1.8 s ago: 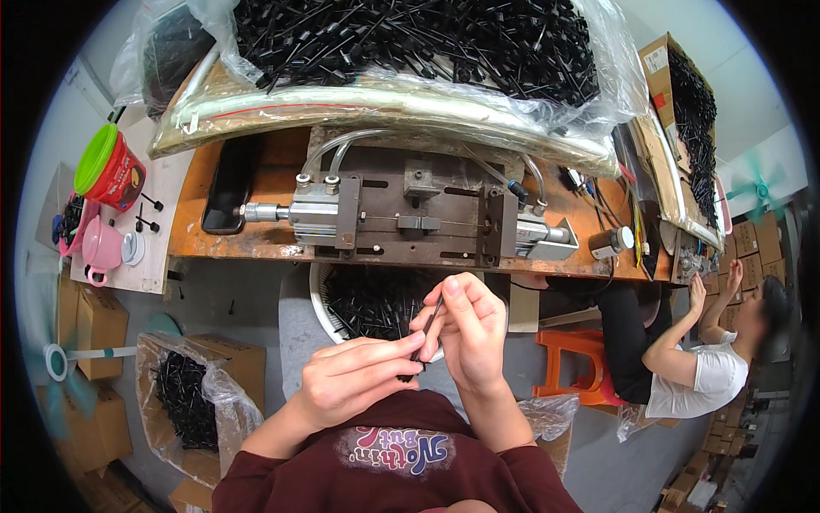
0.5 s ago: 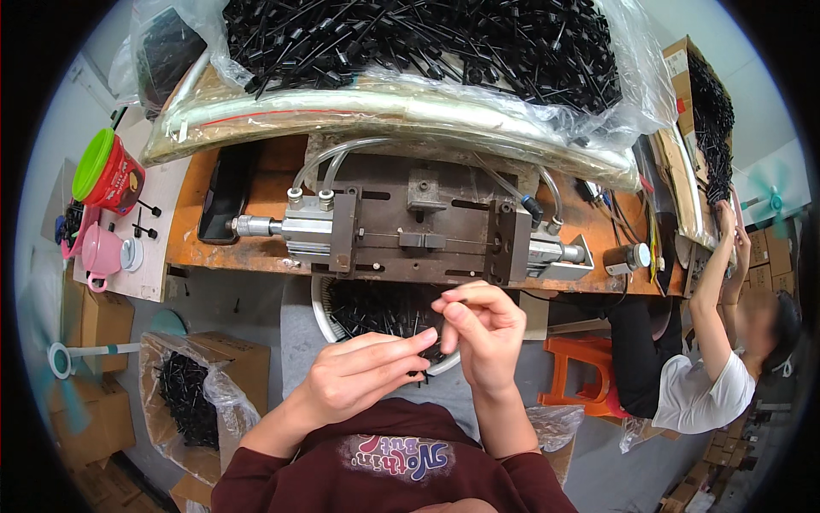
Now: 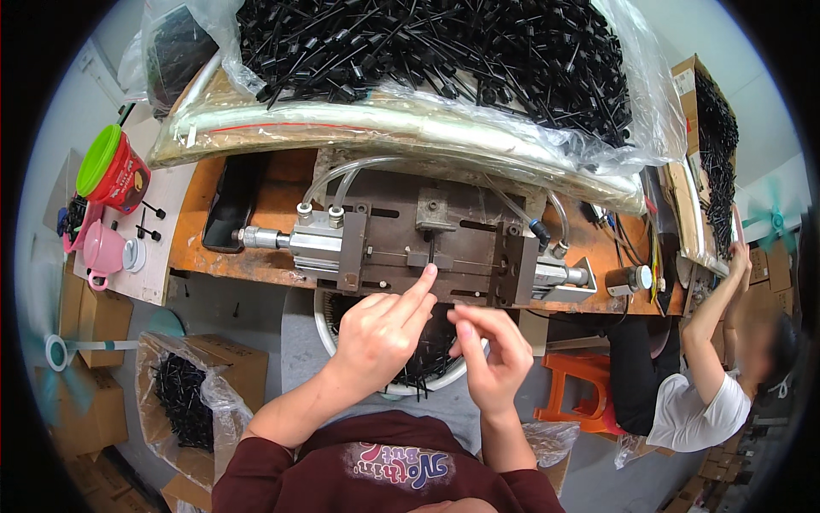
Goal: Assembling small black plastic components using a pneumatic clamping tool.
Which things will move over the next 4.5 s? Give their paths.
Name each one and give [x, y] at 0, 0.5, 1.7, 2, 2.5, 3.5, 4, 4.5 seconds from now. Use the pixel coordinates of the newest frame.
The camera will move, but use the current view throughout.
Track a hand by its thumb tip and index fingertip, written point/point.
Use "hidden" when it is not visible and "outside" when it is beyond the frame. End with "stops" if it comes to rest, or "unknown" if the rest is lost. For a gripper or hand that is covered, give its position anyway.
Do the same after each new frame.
bunch of black plastic stems: hidden hidden hidden hidden hidden [486, 60] [561, 24] [500, 256]
left hand: [422, 318]/[427, 302] [419, 315]/[424, 299] [382, 372]/[378, 365] [356, 357]/[350, 350] [351, 348]/[346, 351] [387, 386]/[385, 378] [404, 362]/[408, 329] [427, 327]/[447, 297]
right hand: [459, 327]/[460, 306] [679, 479]/outside outside/[329, 507] [302, 512]/[295, 501] outside/[319, 507] [476, 86]/[485, 66] [534, 18]/[530, 22] [470, 257]/[454, 252]

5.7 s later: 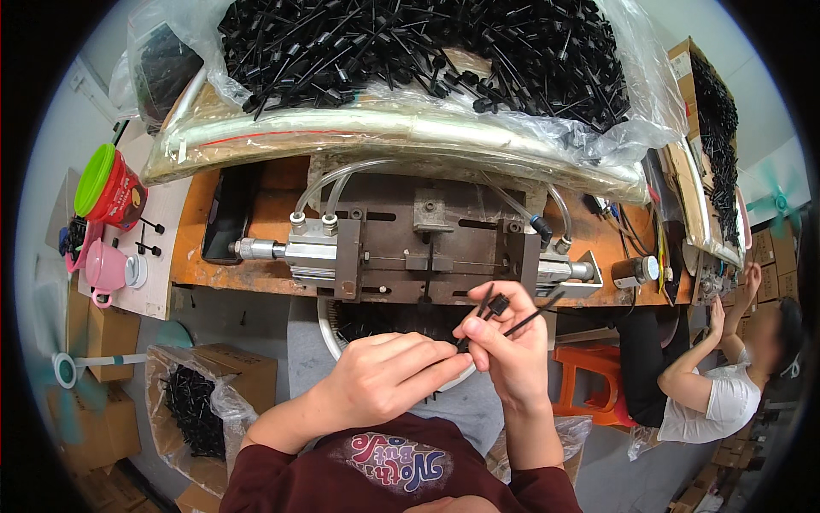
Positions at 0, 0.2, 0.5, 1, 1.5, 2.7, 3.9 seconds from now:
bunch of black plastic stems: [512, 318] [532, 317] [545, 342] [486, 371] [520, 346] hidden hidden
black plastic applicator stem: [475, 321] [436, 289] [431, 261] [427, 274] hidden hidden hidden
black plastic applicator stem: hidden hidden hidden [481, 327] [432, 260] hidden hidden
bunch of black plastic stems: hidden hidden hidden hidden hidden [482, 100] [560, 22]
left hand: [444, 377]/[459, 356] [428, 347]/[437, 323] [428, 322]/[431, 304] [461, 374]/[459, 344] [431, 324]/[430, 306] [425, 320]/[428, 304] [451, 389]/[449, 346]
right hand: [474, 317]/[481, 287] [505, 303]/[497, 280] [516, 321]/[515, 300] [467, 338]/[459, 306] [545, 332]/[504, 322] [471, 101]/[508, 88] [526, 23]/[534, 31]

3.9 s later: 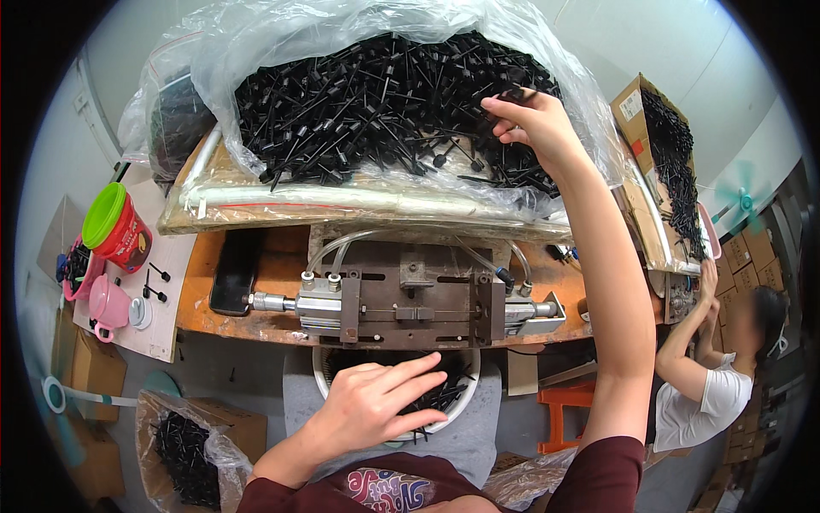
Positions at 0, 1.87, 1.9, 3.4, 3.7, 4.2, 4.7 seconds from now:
bunch of black plastic stems: [512, 100] [490, 329] [498, 328] [477, 347] [478, 365] [481, 347] [467, 363]
black plastic applicator stem: hidden hidden hidden hidden hidden [432, 345] [414, 310]
left hand: [440, 414]/[435, 377] [431, 410]/[435, 384] [426, 406]/[430, 381] [413, 375]/[417, 354] [412, 367]/[416, 349] [421, 395]/[428, 370] [412, 366]/[414, 347]
right hand: [485, 106]/[491, 110] [467, 353]/[463, 333] [472, 350]/[470, 331] [470, 357]/[471, 340] [472, 364]/[471, 357] [459, 355]/[457, 341] [462, 363]/[463, 361]

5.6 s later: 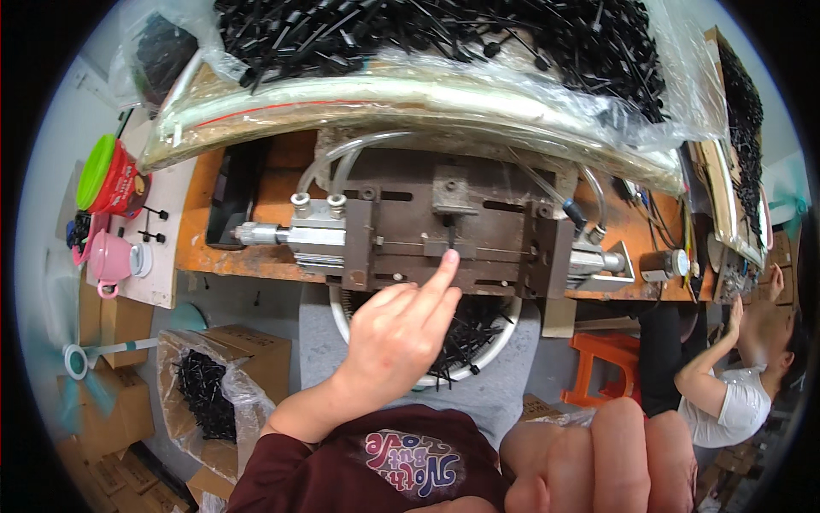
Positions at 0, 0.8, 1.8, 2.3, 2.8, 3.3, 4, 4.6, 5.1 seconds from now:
bunch of black plastic stems: hidden hidden hidden hidden hidden [531, 45] outside [646, 5] [582, 270]
left hand: [445, 317]/[450, 295] [443, 314]/[448, 294] [440, 403]/[461, 375] [461, 410]/[478, 378] [450, 405]/[462, 385] [453, 412]/[466, 384] [449, 422]/[463, 381] [437, 307]/[435, 247] [442, 340]/[447, 302]
right hand: [686, 490]/[655, 508] outside [469, 506]/[426, 506] [410, 22]/outside [470, 40]/[465, 3] [514, 64]/[511, 43] [521, 14]/[532, 8] outside [592, 258]/[573, 246]

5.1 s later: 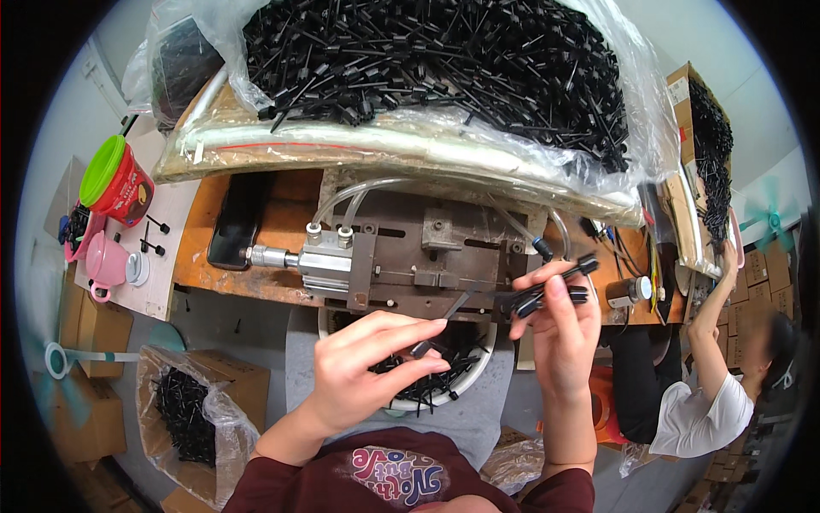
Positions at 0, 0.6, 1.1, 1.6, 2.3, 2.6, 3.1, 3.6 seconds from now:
bunch of black plastic stems: [548, 292] [539, 339] [521, 338] [499, 335] [510, 357] [505, 339] [520, 329] [505, 330]
black plastic applicator stem: [436, 328] [436, 275] [434, 272] hidden hidden hidden hidden hidden
black plastic applicator stem: hidden hidden hidden [462, 338] [438, 276] [435, 288] hidden hidden
black plastic applicator stem: hidden hidden hidden hidden hidden [482, 347] [438, 270] [439, 269]
left hand: [431, 353]/[437, 319] [430, 338]/[439, 317] [428, 335]/[434, 316] [453, 385]/[458, 353] [431, 343]/[434, 323] [462, 383]/[476, 355] [432, 337]/[432, 321] [431, 338]/[433, 319]
right hand: [556, 282]/[540, 273] [537, 334]/[526, 327] [522, 332]/[511, 328] [483, 339]/[485, 313] [497, 345]/[503, 350] [477, 334]/[483, 343] [551, 331]/[504, 302] [490, 359]/[508, 327]

